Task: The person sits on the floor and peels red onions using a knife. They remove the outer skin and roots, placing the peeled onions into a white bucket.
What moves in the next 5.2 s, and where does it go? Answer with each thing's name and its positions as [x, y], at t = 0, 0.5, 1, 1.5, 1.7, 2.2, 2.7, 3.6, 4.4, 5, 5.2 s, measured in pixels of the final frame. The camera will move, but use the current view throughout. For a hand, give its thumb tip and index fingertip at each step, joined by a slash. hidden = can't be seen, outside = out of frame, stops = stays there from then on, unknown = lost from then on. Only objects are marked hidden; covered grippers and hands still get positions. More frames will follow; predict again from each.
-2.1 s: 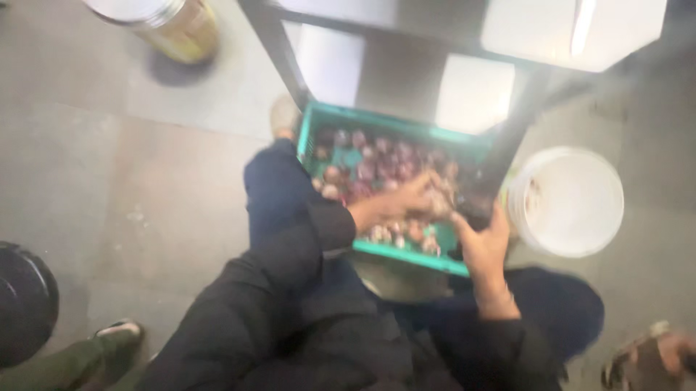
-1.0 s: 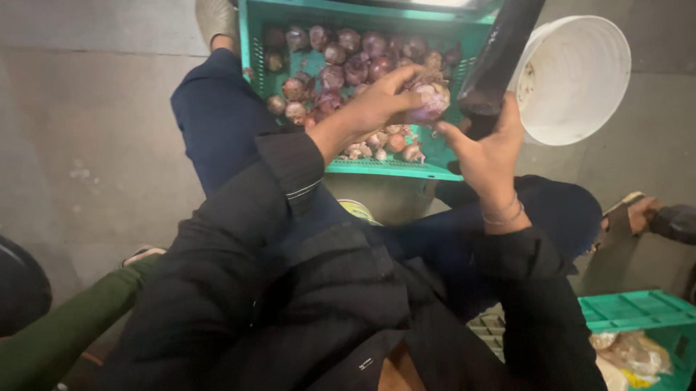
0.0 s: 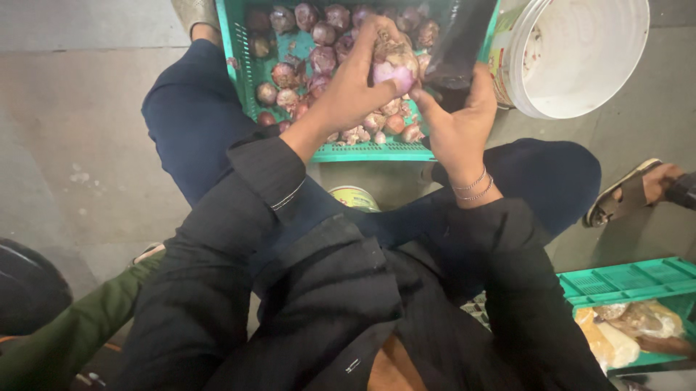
large red onion: [395, 68] [394, 72] [386, 77] [358, 55] [358, 54] [358, 61] [377, 93] [381, 78] [400, 77] [382, 81] [387, 85]
long knife with black handle: [460, 46] [451, 60] [449, 80] [422, 84] [427, 72] [399, 70] [415, 71] [415, 69] [470, 27] [429, 42] [431, 51]
left hand: [398, 85]/[397, 40] [393, 86]/[397, 19] [373, 45]/[395, 47] [337, 9]/[365, 25] [340, 18]/[372, 30] [347, 23]/[373, 33] [369, 57]/[392, 68] [375, 72]/[385, 48] [410, 80]/[393, 41] [368, 50]/[388, 55] [375, 54]/[389, 62]
right hand: [412, 91]/[442, 67] [422, 89]/[443, 67] [440, 111]/[447, 103] [416, 104]/[414, 93] [423, 95]/[420, 101] [399, 102]/[392, 110] [412, 95]/[398, 99] [436, 74]/[402, 89] [424, 81]/[435, 88] [431, 99]/[437, 93] [400, 108]/[429, 81]

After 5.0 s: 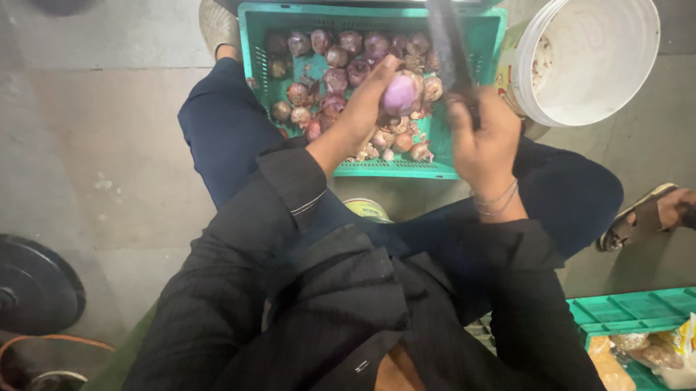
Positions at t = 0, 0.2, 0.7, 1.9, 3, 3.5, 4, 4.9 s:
large red onion: [402, 93] [407, 97] [416, 100] [368, 82] [378, 106] [375, 96] [402, 93] [399, 76]
long knife with black handle: [451, 54] [454, 63] [502, 65] [409, 86] [409, 89] [403, 86] [419, 80] [433, 68]
left hand: [389, 64]/[408, 68] [396, 67]/[409, 75] [420, 97]/[421, 80] [360, 40]/[393, 63] [367, 66]/[393, 76] [353, 65]/[372, 67] [393, 92]/[401, 66] [402, 81]/[403, 48]
right hand: [454, 109]/[460, 104] [423, 119]/[452, 92] [440, 108]/[462, 101] [411, 131]/[403, 139] [406, 124]/[392, 113] [402, 124]/[394, 133] [430, 118]/[407, 115] [434, 113]/[447, 109]

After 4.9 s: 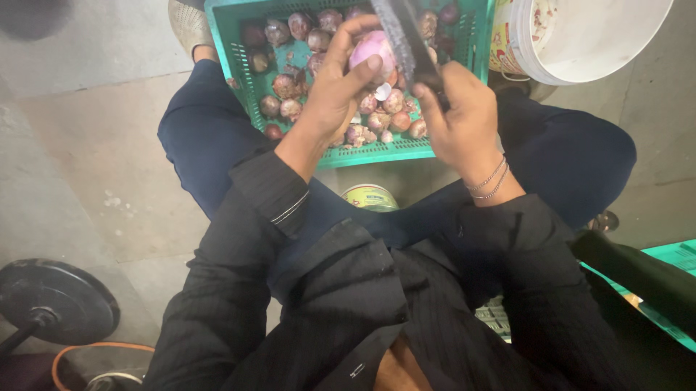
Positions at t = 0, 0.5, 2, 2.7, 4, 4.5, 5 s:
large red onion: [373, 56] [369, 65] [373, 51] [375, 43] [663, 273] [221, 215] outside
long knife with black handle: [407, 41] [391, 46] [427, 36] [396, 51] [677, 300] [79, 263] hidden
left hand: [375, 62]/[373, 25] [383, 75]/[374, 29] [377, 74]/[374, 19] [369, 31]/[378, 21] [689, 293]/[670, 288] [195, 231]/[197, 206] outside
right hand: [416, 89]/[430, 83] [415, 101]/[422, 91] [427, 79]/[439, 64] [390, 117]/[401, 93] [602, 271]/[607, 271] [215, 241]/[193, 242] [185, 72]/[133, 26]

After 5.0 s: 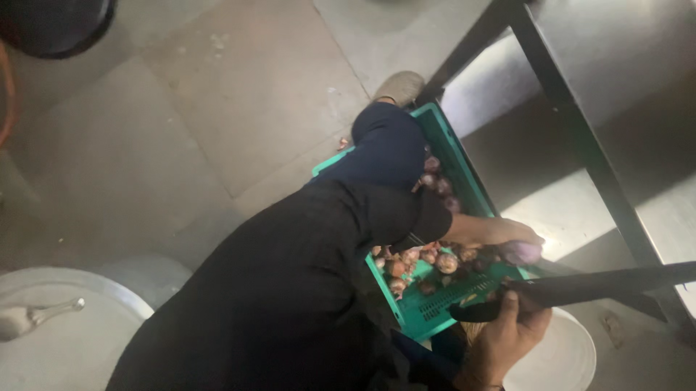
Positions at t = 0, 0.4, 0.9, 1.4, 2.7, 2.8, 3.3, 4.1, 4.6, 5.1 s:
large red onion: [521, 250] [428, 297] hidden hidden [501, 230] [502, 233] [495, 232] [501, 242] [494, 242] [496, 235]
long knife with black handle: [587, 288] [555, 325] [599, 316] [506, 235] [530, 250] [531, 256] [528, 261] [536, 264] [519, 248] [516, 250]
left hand: [534, 245]/[520, 262] [424, 297]/[418, 297] [354, 269]/[353, 264] [356, 285]/[354, 283] [516, 214]/[516, 238] [511, 217]/[514, 236] [504, 226]/[498, 227] [488, 255]/[517, 244] [480, 249]/[517, 243] [474, 248]/[514, 235]
right hand: [505, 300]/[518, 289] [493, 322]/[494, 323] [535, 325]/[550, 327] [472, 275]/[478, 271] [482, 261]/[484, 257] [483, 263]/[486, 258] [488, 262]/[494, 260] [497, 266]/[514, 265] [493, 260]/[505, 262] [489, 270]/[500, 278]

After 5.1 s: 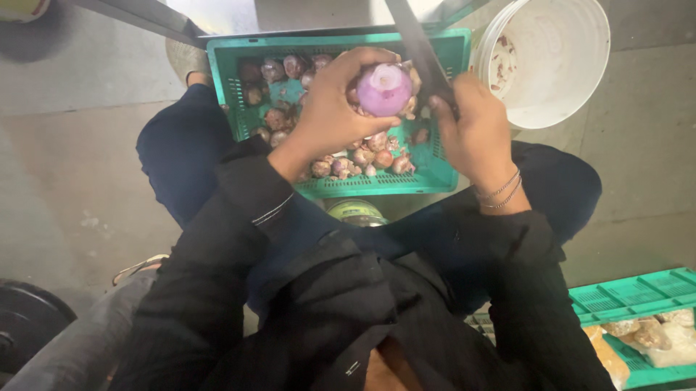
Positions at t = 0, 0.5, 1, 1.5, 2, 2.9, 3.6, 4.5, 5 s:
large red onion: [384, 89] [370, 79] [378, 81] [388, 88] [376, 86] [373, 82] [386, 89] [374, 80] [374, 66]
long knife with black handle: [420, 52] [410, 52] [485, 47] [370, 124] [354, 125] [356, 65] [398, 72] [392, 90] [361, 68]
left hand: [393, 124]/[390, 64] [385, 114]/[369, 46] [379, 100]/[387, 54] [380, 80]/[396, 82] [366, 55]/[373, 78] [361, 59]/[379, 59] [371, 65]/[393, 63] [355, 57]/[371, 57] [367, 61]/[368, 45]
right hand: [433, 103]/[448, 95] [421, 111]/[435, 93] [437, 95]/[450, 76] [395, 139]/[419, 83] [405, 116]/[410, 106] [380, 116]/[412, 80] [397, 120]/[431, 83] [394, 126]/[419, 101] [389, 105]/[408, 98]

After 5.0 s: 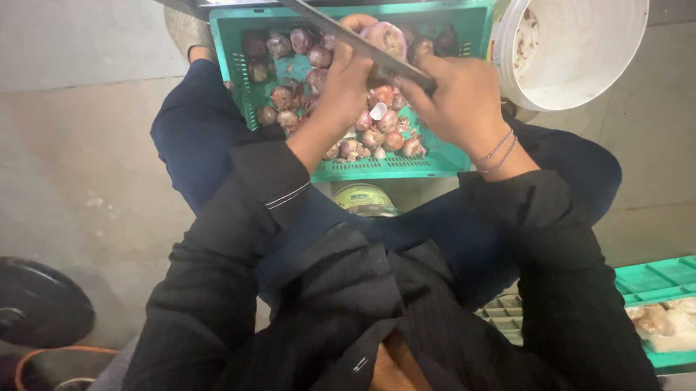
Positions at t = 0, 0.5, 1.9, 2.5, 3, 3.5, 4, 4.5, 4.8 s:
large red onion: [382, 47] [371, 49] [386, 76] [378, 63] [387, 69] [386, 84] [387, 85] [395, 90] [393, 96]
long knife with black handle: [368, 49] [342, 126] [357, 75] [348, 118] [347, 100] [376, 66] [353, 116] [380, 55] [369, 74]
left hand: [374, 41]/[375, 24] [340, 19]/[383, 37] [381, 56]/[378, 43] [378, 36]/[386, 39] [378, 40]/[393, 49] [383, 40]/[403, 65] [383, 46]/[400, 63] [394, 61]/[401, 61] [403, 69]/[395, 79]
right hand: [397, 88]/[418, 80] [388, 135]/[396, 110] [393, 114]/[420, 101] [393, 141]/[424, 106] [381, 123]/[406, 107] [407, 125]/[440, 82] [387, 136]/[410, 112] [409, 115]/[444, 80] [401, 117]/[435, 89]

